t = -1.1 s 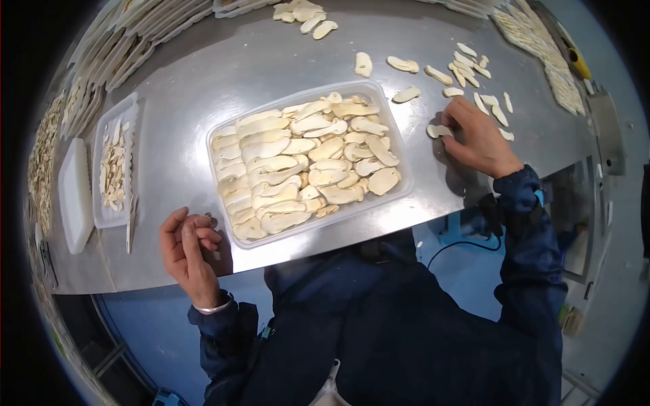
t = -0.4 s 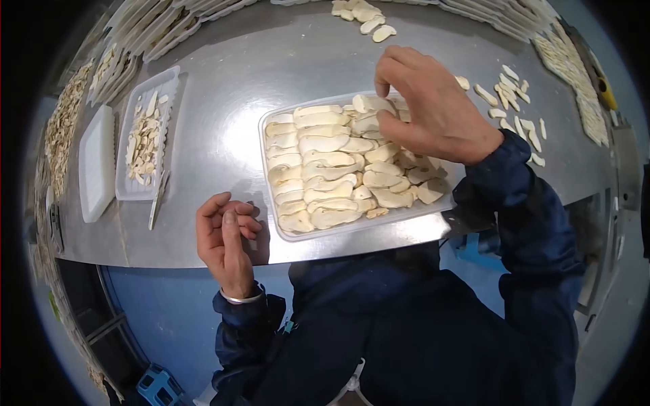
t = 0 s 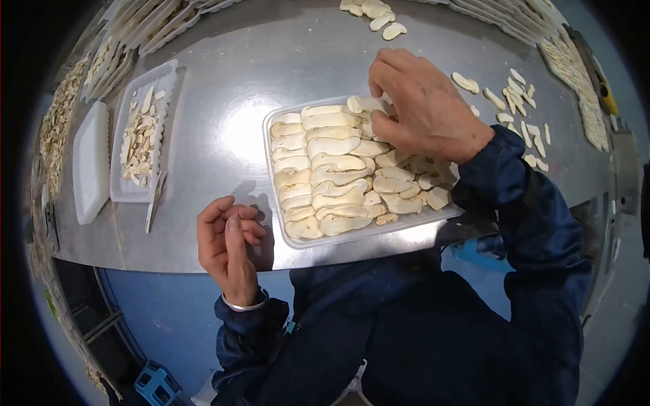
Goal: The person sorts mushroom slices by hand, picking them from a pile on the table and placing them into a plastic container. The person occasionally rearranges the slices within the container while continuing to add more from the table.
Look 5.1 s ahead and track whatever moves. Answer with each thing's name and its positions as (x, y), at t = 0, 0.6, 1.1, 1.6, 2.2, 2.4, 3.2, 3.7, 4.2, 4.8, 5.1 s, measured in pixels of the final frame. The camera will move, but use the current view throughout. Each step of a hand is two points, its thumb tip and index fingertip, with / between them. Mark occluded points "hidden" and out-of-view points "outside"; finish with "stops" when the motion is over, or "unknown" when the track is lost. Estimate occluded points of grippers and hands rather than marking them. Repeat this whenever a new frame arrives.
short broad mushroom slice: hidden hidden (429, 78) (439, 85) (525, 162) (525, 162) (525, 162) (485, 140) (479, 148) (403, 115) (363, 113)
right hand: (385, 112)/(392, 95) (386, 104)/(389, 83) (452, 76)/(432, 64) (464, 83)/(461, 74) (539, 105)/(533, 93) (531, 114)/(524, 101) (518, 91)/(522, 88) (499, 147)/(504, 134) (498, 153)/(494, 142) (429, 129)/(441, 115) (386, 123)/(393, 109)

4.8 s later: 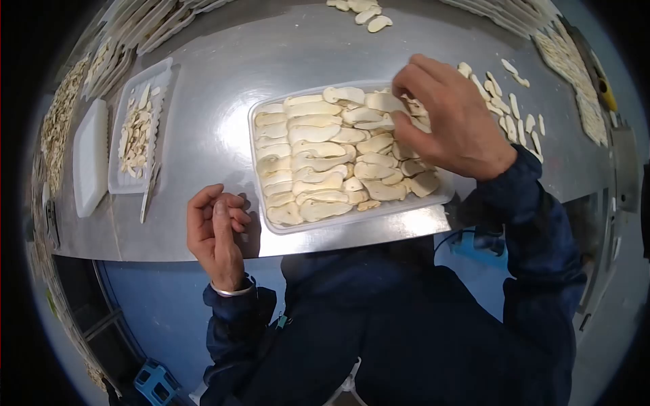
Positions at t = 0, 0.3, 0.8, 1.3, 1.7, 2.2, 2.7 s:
short broad mushroom slice: (383, 101) (345, 102) stops
oblong pale mushroom slice: (456, 102) (456, 102) (455, 104) (454, 106) (455, 107) (379, 108) (345, 112)
right hand: (407, 112)/(418, 98) (364, 108)/(370, 94) (406, 73)/(405, 57) (467, 111)/(457, 97) (468, 115)/(471, 107) (407, 117)/(412, 103) (367, 119)/(367, 104)

